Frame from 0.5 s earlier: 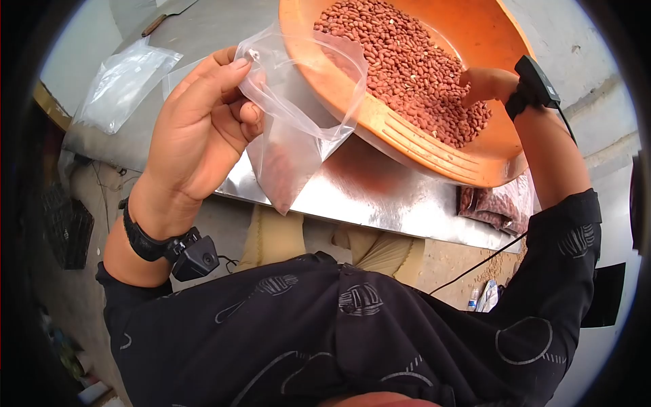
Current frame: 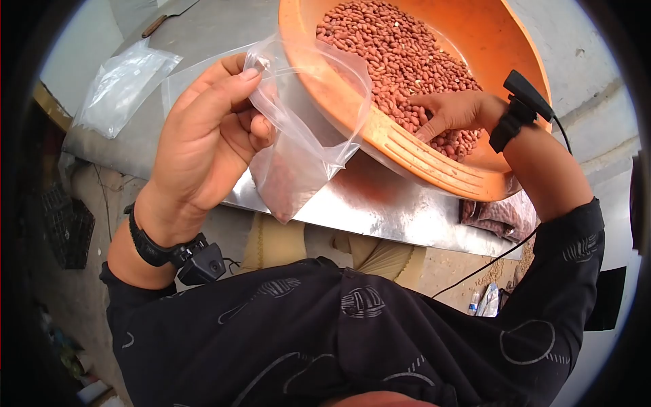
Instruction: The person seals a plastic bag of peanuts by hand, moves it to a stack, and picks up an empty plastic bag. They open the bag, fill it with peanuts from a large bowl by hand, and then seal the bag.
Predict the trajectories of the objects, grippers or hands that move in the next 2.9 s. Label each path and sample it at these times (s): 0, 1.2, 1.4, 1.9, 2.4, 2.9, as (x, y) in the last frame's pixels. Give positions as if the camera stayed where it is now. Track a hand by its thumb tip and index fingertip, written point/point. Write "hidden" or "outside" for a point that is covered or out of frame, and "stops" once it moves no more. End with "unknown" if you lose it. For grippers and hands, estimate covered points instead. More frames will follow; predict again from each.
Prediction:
clear plastic bag partly filled with peanuts: (303, 130) (283, 178) (281, 173) (287, 141) (290, 152) (285, 166)
left hand: (245, 71)/(263, 67) (237, 78)/(258, 73) (230, 81)/(247, 79) (225, 76)/(245, 74) (230, 67)/(259, 63) (232, 77)/(249, 77)
right hand: (418, 142)/(407, 123) (300, 114)/(284, 92) (298, 81)/(293, 62) (454, 134)/(443, 108) (343, 87)/(343, 93) (392, 72)/(395, 74)

